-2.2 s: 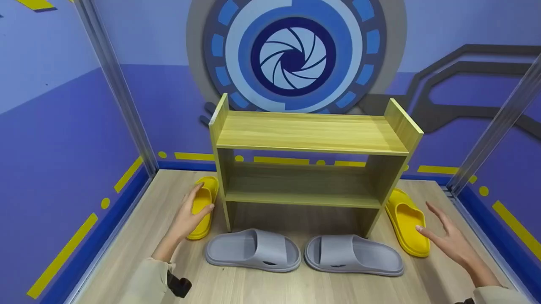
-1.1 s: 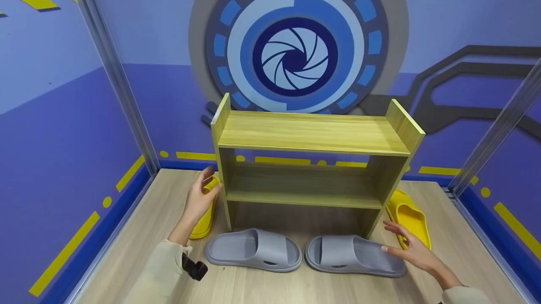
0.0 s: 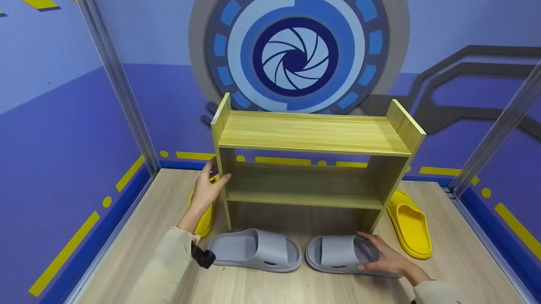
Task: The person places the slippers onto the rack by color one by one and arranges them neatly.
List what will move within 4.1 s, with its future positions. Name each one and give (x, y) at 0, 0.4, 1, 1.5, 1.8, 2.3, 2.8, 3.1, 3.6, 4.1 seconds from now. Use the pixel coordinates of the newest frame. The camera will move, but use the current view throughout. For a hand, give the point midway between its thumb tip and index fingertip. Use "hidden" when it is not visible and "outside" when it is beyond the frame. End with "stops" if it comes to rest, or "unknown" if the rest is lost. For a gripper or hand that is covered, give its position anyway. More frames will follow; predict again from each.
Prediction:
gray slipper: (355, 256) (355, 256) (355, 257) (357, 258) (360, 256) (365, 252) (368, 245) (370, 237) (372, 221) (380, 197)
right hand: (361, 251) (362, 254) (360, 257) (363, 258) (366, 256) (371, 249) (373, 242) (375, 235) (378, 220) (389, 198)

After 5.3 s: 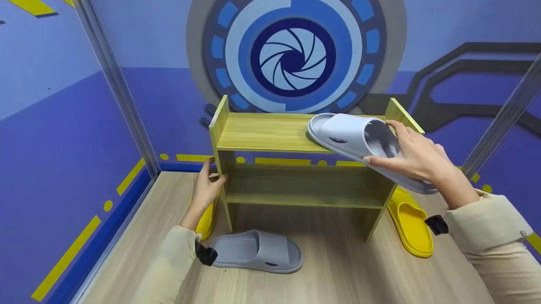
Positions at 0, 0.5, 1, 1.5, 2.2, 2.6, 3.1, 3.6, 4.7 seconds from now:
gray slipper: (369, 148) (371, 145) (360, 143) (350, 135) (345, 129) stops
right hand: (380, 143) (379, 142) (368, 139) (357, 134) (351, 128) (350, 126) (352, 121) (397, 102) (395, 178)

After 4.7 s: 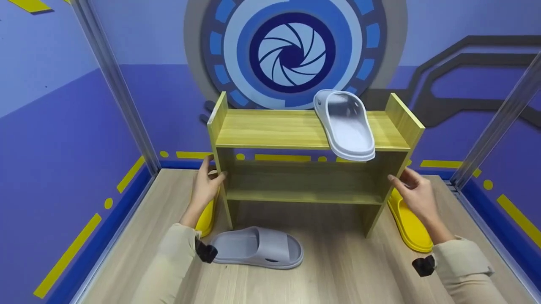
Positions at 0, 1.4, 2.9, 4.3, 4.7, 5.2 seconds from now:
gray slipper: (256, 247) (256, 247) (258, 251) (268, 227) (272, 223) (271, 204)
left hand: (225, 166) (246, 233) (249, 252) (257, 230) (260, 224) (259, 205)

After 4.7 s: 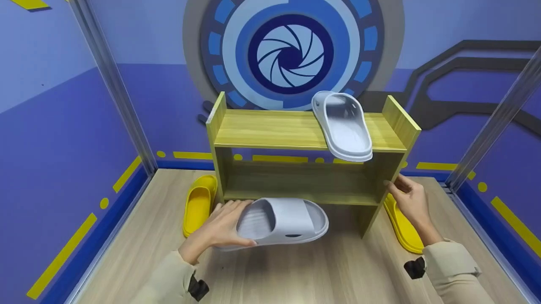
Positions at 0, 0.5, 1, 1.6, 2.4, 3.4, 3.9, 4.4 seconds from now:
gray slipper: (270, 224) (269, 204) (266, 187) (266, 169) (264, 145) (266, 135) stops
left hand: (258, 224) (257, 206) (250, 189) (250, 172) (254, 150) (256, 142) (237, 154) (238, 164)

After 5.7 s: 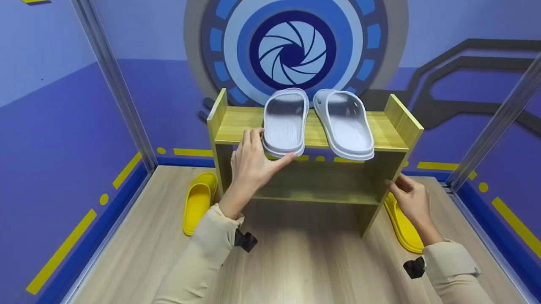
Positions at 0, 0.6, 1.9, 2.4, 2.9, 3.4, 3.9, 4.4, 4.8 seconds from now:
left hand: (282, 146) (283, 146) (198, 161) (189, 176) (189, 191) (194, 204) (195, 218) (198, 224) (197, 226)

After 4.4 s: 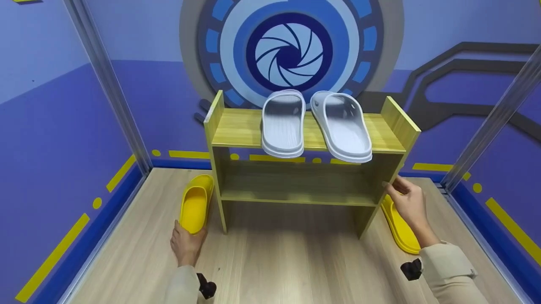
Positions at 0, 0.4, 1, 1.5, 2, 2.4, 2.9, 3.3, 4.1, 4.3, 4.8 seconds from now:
yellow slipper: (196, 204) (196, 204) (196, 204) (195, 202) (193, 199) (189, 200) (182, 206) (175, 209) (169, 227) (178, 236) (206, 237)
left hand: (194, 228) (194, 229) (195, 228) (191, 222) (188, 217) (182, 219) (169, 222) (159, 222) (145, 233) (152, 238) (179, 236)

